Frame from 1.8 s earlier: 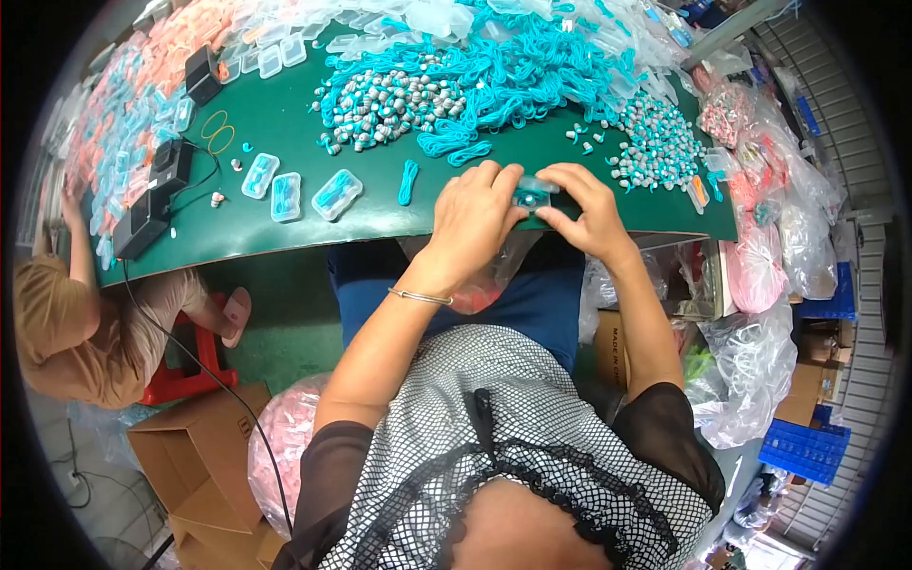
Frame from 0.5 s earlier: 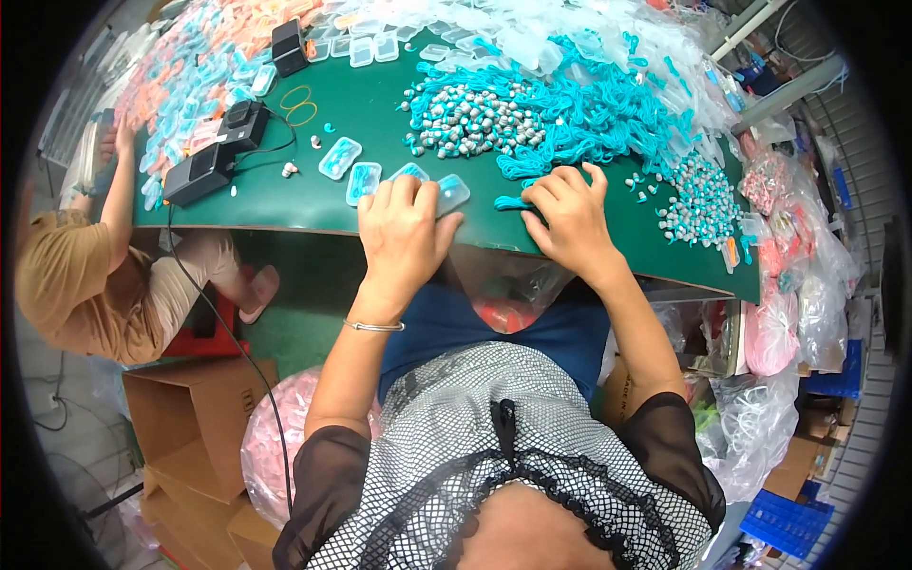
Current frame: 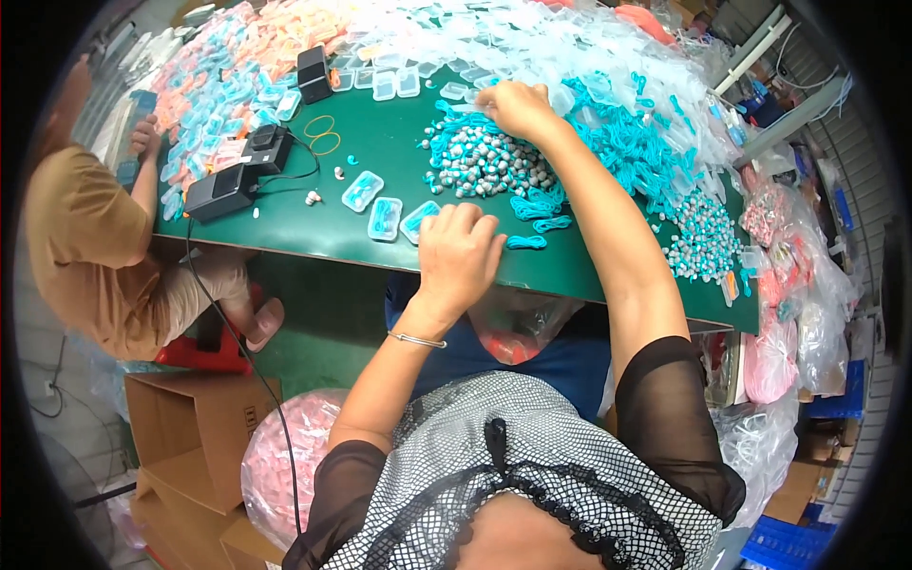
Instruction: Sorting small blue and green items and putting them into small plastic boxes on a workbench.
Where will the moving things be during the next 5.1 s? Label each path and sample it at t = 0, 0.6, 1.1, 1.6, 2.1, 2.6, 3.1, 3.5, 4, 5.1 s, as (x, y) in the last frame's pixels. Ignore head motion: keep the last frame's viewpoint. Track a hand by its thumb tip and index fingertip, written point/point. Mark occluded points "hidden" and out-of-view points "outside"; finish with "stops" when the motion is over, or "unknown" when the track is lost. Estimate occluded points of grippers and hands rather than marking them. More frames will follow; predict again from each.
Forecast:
clear hinged plastic box: (477, 103) (589, 246) (596, 253) (596, 254) (596, 254) (596, 254) (589, 261) (588, 269) (582, 263) (569, 268)
coiled teal cord: (551, 224) (551, 224) (551, 224) (551, 224) (551, 224) (551, 224) (551, 224) (555, 222) (583, 269) hidden
grey and teal earplug: hidden hidden hidden (530, 182) (552, 221) (573, 261) (590, 277) (590, 277) hidden hidden
grey and teal earplug: hidden hidden hidden (650, 237) (627, 240) (612, 266) (600, 277) (600, 277) (600, 277) hidden
left hand: (498, 238)/(491, 225) (514, 249)/(517, 241) (518, 191)/(523, 179) (526, 186)/(524, 179) (560, 269)/(566, 261) (569, 267)/(568, 257) (590, 283)/(586, 259) (580, 294)/(578, 259) (573, 293)/(572, 258) (559, 279)/(554, 262)
right hand: (490, 112)/(481, 108) (585, 264)/(586, 256) (601, 258)/(602, 251) (644, 237)/(645, 229) (622, 242)/(620, 232) (607, 267)/(605, 259) (600, 252)/(593, 241) (568, 224)/(569, 215) (598, 271)/(599, 260) (565, 278)/(565, 257)

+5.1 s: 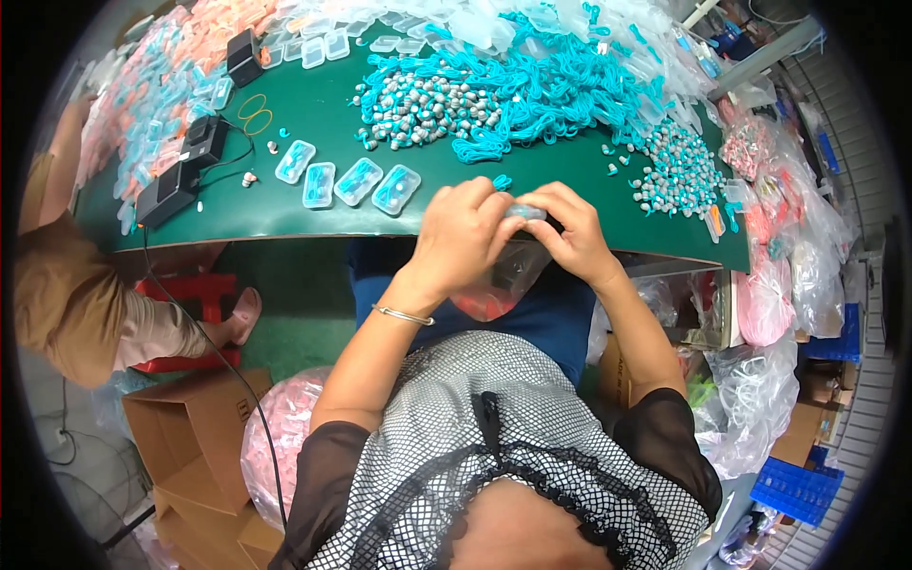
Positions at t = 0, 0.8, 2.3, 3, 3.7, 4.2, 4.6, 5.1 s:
clear hinged plastic box: (524, 212) (389, 183) hidden hidden hidden hidden hidden hidden
clear hinged plastic box: hidden hidden hidden (338, 56) (411, 114) (542, 209) (536, 200) (536, 200)
clear hinged plastic box: hidden hidden hidden hidden (431, 92) (586, 185) (585, 187) (584, 173)
left hand: (517, 226)/(509, 208) (356, 207)/(329, 166) (131, 101)/(130, 111) (350, 68)/(338, 48) (407, 125)/(418, 87) (526, 211)/(549, 182) (502, 209)/(515, 164) (426, 143)/(426, 137)
right hand: (525, 224)/(522, 201) (411, 204)/(385, 167) (211, 127)/(202, 117) (549, 190)/(540, 183) (538, 179)/(536, 151) (588, 197)/(598, 190) (575, 221)/(586, 199) (568, 203)/(580, 177)

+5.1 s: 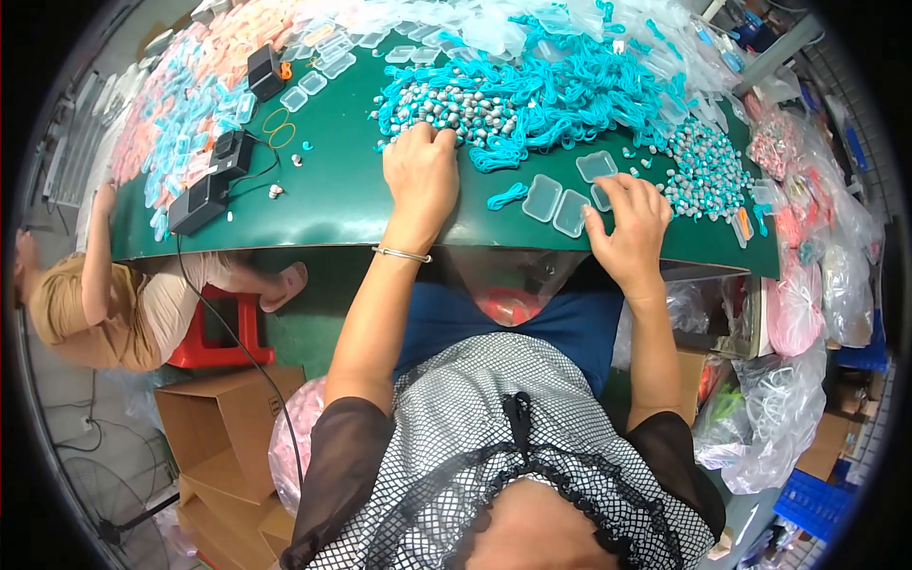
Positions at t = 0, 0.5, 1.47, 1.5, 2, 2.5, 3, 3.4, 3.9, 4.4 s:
clear hinged plastic box: (557, 205) (562, 205) (559, 201) (559, 201) (559, 201) (559, 201) (557, 205) (561, 219) (512, 226) (472, 213)
clear hinged plastic box: (603, 180) (603, 176) (603, 176) (603, 176) (603, 176) (603, 176) (603, 176) (603, 176) (603, 176) (569, 194)
coiled teal cord: (506, 195) (506, 195) (514, 194) (515, 194) (519, 193) (565, 210) (562, 213) hidden hidden hidden
grey and teal earplug pair: hidden (461, 161) (559, 219) (559, 219) (560, 224) (560, 224) (560, 224) hidden hidden hidden
left hand: (449, 151)/(448, 145) (467, 163)/(461, 158) (545, 220)/(544, 211) (547, 219)/(547, 211) (502, 209)/(500, 192) (548, 214)/(552, 204) (548, 240)/(547, 204) (552, 231)/(553, 199) (504, 240)/(492, 221) (456, 184)/(444, 178)
right hand: (591, 208)/(602, 182) (558, 224)/(584, 204) (570, 224)/(572, 217) (565, 224)/(568, 218) (569, 191)/(567, 183) (594, 204)/(588, 192) (573, 188)/(568, 172) (568, 244)/(570, 212) (537, 237)/(528, 215) (552, 215)/(562, 192)

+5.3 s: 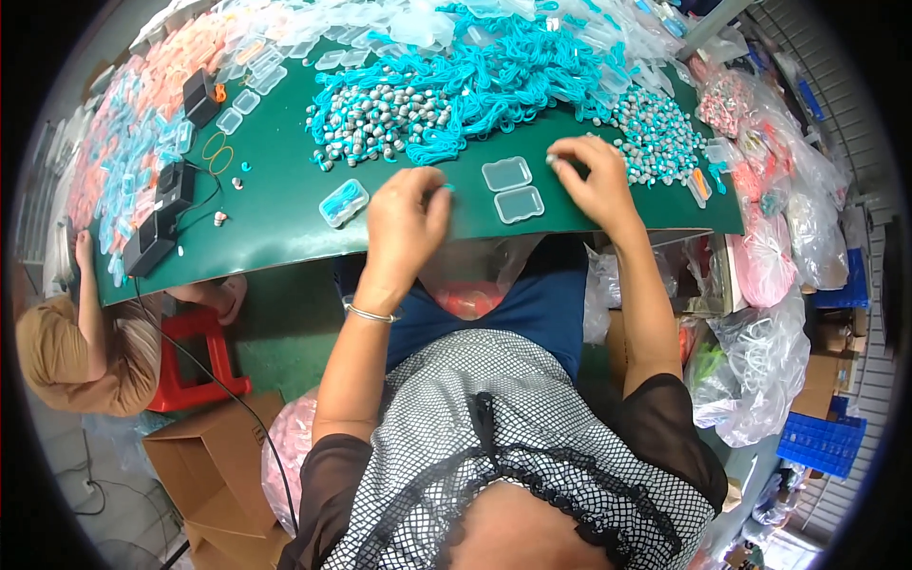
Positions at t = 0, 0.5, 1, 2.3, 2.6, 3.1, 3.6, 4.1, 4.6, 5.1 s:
clear hinged plastic box: (513, 190) (513, 190) (505, 190) (505, 204) (460, 214) (350, 207) (331, 202) stops
clear hinged plastic box: hidden hidden hidden hidden hidden hidden (445, 40) (526, 129) (520, 190) (504, 195)
clear hinged plastic box: hidden hidden hidden hidden hidden hidden hidden (504, 120) (536, 148) (536, 148)
clear hinged plastic box: hidden hidden hidden hidden hidden hidden hidden (537, 108) (558, 119) (558, 119)
grey and teal earplug: (447, 188) (476, 198) (503, 207) hidden hidden hidden hidden hidden hidden hidden
grey and teal earplug: (551, 160) (514, 199) (517, 205) hidden hidden hidden hidden hidden hidden hidden
left hand: (444, 191)/(439, 185) (507, 210)/(500, 201) (503, 225)/(494, 187) (493, 217)/(486, 189) (458, 233)/(446, 214) (363, 225)/(336, 202) (337, 222)/(323, 198) (424, 176)/(420, 152) (383, 156)/(381, 154) (406, 190)/(402, 185)
right hand: (554, 164)/(552, 156) (534, 206)/(525, 199) (512, 124)/(505, 109) (509, 221)/(505, 192) (470, 221)/(462, 201) (440, 39)/(431, 11) (448, 39)/(446, 24) (539, 147)/(535, 131) (541, 212)/(534, 197) (606, 160)/(607, 148)

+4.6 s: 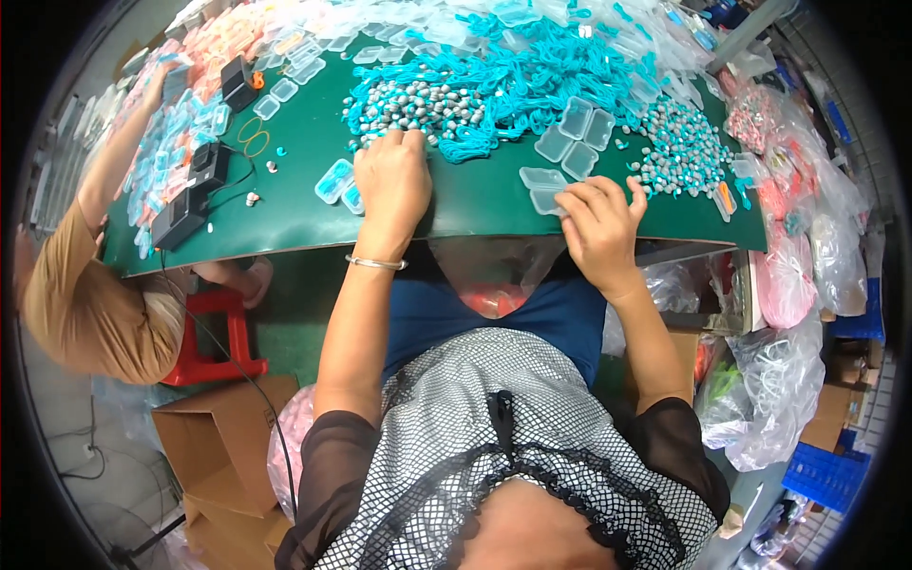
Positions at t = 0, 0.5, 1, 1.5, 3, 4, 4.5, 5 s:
clear hinged plastic box: (547, 191) (531, 195) (531, 195) (532, 192) (490, 202) (397, 203) stops
clear hinged plastic box: (566, 151) (566, 151) (566, 151) (566, 151) (566, 151) (566, 151) (519, 170) (524, 174)
coiled teal cord: hidden hidden hidden hidden (492, 212) (403, 197) hidden hidden
grey and teal earplug: hidden (439, 184) (524, 212) (524, 213) hidden hidden hidden hidden
grey and teal earplug: hidden (631, 164) (543, 211) (538, 214) (538, 214) hidden hidden hidden
left hand: (415, 150)/(413, 148) (436, 184)/(433, 179) (518, 214)/(516, 203) (521, 224)/(523, 184) (491, 241)/(479, 197) (398, 222)/(389, 196) (423, 145)/(424, 136) (462, 193)/(457, 191)
right hand: (566, 215)/(560, 199) (632, 167)/(634, 155) (550, 217)/(552, 214) (549, 202)/(550, 197) (507, 182)/(502, 167) (569, 182)/(566, 159) (510, 195)/(508, 182) (648, 184)/(649, 174)

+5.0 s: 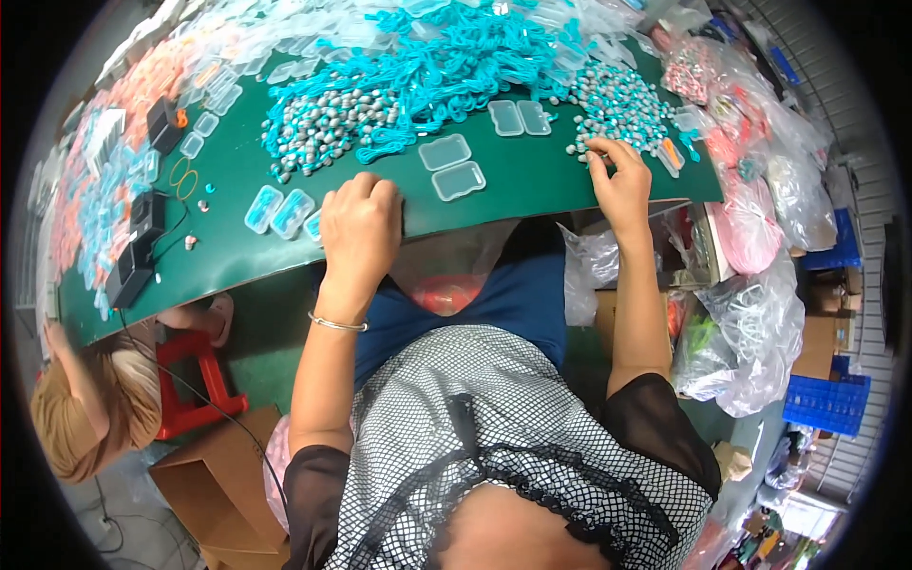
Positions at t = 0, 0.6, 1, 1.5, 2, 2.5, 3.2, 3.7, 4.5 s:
clear hinged plastic box: (452, 167) (452, 167) (452, 167) (453, 170) (448, 182) (446, 184) (452, 185) (452, 198) (450, 201)
coiled teal cord: hidden hidden hidden hidden (449, 134) (452, 193) stops
grey and teal earplug: (586, 154) (521, 168) (488, 182) (444, 204) (444, 204) (444, 204) (444, 204) hidden hidden
left hand: (395, 197)/(389, 195) (410, 190)/(410, 184) (459, 185)/(454, 180) (463, 204)/(447, 170) (456, 215)/(443, 180) (455, 222)/(438, 187) (455, 220)/(437, 182) (454, 221)/(432, 198) (434, 231)/(425, 201)
right hand: (589, 154)/(589, 144) (534, 171)/(529, 164) (482, 182)/(471, 179) (475, 156)/(465, 144) (465, 137)/(470, 133) (478, 185)/(470, 177) (464, 170)/(459, 150) (480, 192)/(472, 177) (478, 214)/(471, 198)

